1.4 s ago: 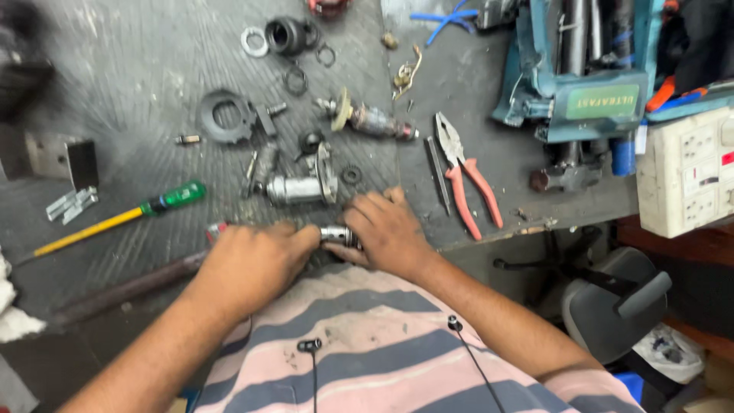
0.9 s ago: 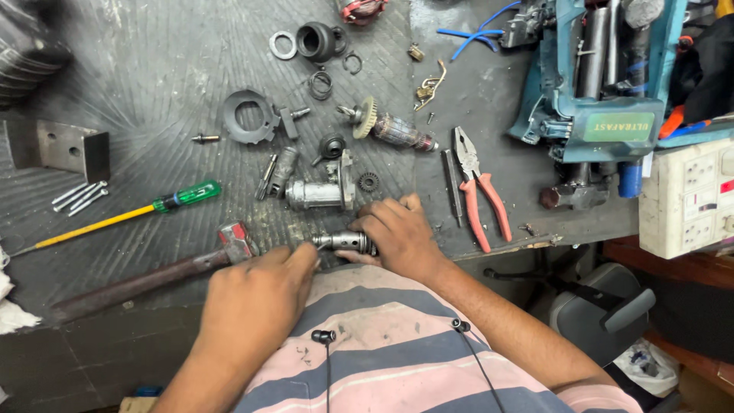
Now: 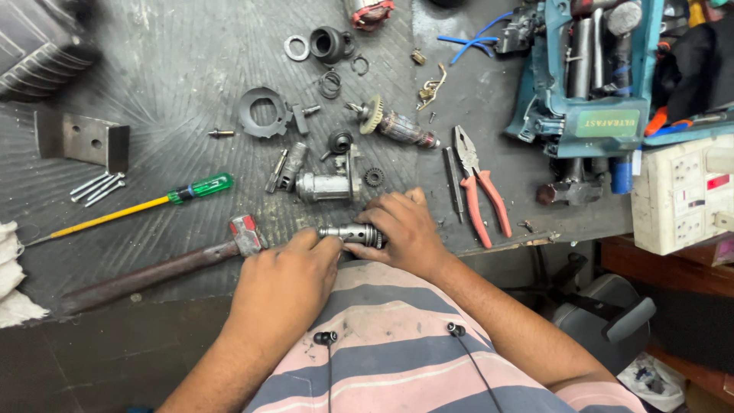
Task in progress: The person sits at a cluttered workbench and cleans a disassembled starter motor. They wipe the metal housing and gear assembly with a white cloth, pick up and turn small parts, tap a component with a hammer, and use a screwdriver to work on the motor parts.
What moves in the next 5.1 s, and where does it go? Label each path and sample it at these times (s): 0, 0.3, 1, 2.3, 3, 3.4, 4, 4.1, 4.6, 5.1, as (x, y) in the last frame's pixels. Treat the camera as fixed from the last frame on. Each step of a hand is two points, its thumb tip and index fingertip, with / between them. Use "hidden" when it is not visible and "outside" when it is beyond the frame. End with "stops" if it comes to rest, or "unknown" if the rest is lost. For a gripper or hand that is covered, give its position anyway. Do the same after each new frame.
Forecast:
cylindrical metal spindle with gear: (353, 235) (369, 238) (393, 251) (386, 218) (384, 251) (379, 257) (385, 261) (388, 266) (405, 317) outside
small screwdriver with translucent yellow handle: hidden hidden (339, 267) hidden (311, 304) (349, 312) (376, 283) (372, 296) outside (244, 379)
left hand: (334, 260)/(331, 251) (342, 246)/(343, 237) (344, 279)/(339, 262) (362, 247)/(353, 243) (318, 316)/(323, 290) (364, 316)/(365, 295) (369, 296)/(383, 270) (368, 306)/(384, 281) (382, 402)/(388, 390) (248, 400)/(248, 355)
right hand: (352, 250)/(361, 220) (358, 252)/(368, 223) (370, 269)/(398, 231) (374, 240)/(384, 191) (374, 261)/(389, 208) (374, 263)/(387, 214) (378, 267)/(398, 222) (382, 274)/(406, 228) (399, 327)/(442, 281) outside

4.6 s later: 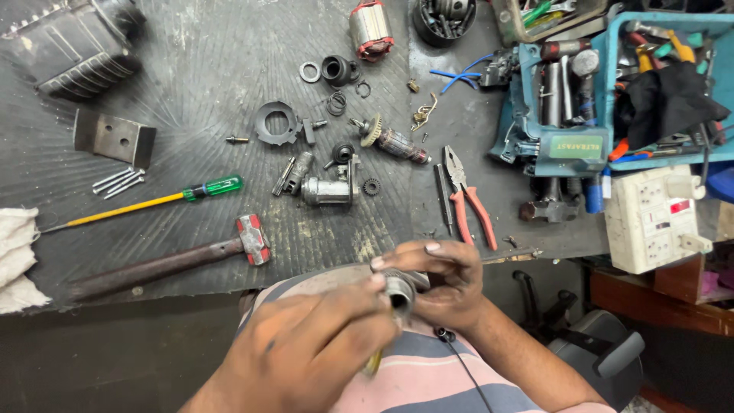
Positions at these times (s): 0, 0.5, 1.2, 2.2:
cylindrical metal spindle with gear: (397, 291) (351, 383) (297, 353) (301, 358)
small screwdriver with translucent yellow handle: (374, 356) (251, 327) outside outside
left hand: (376, 342)/(383, 320) (255, 343)/(256, 309) outside outside
right hand: (391, 306)/(430, 253) (345, 395)/(412, 352) (325, 354)/(287, 337) (330, 363)/(297, 344)

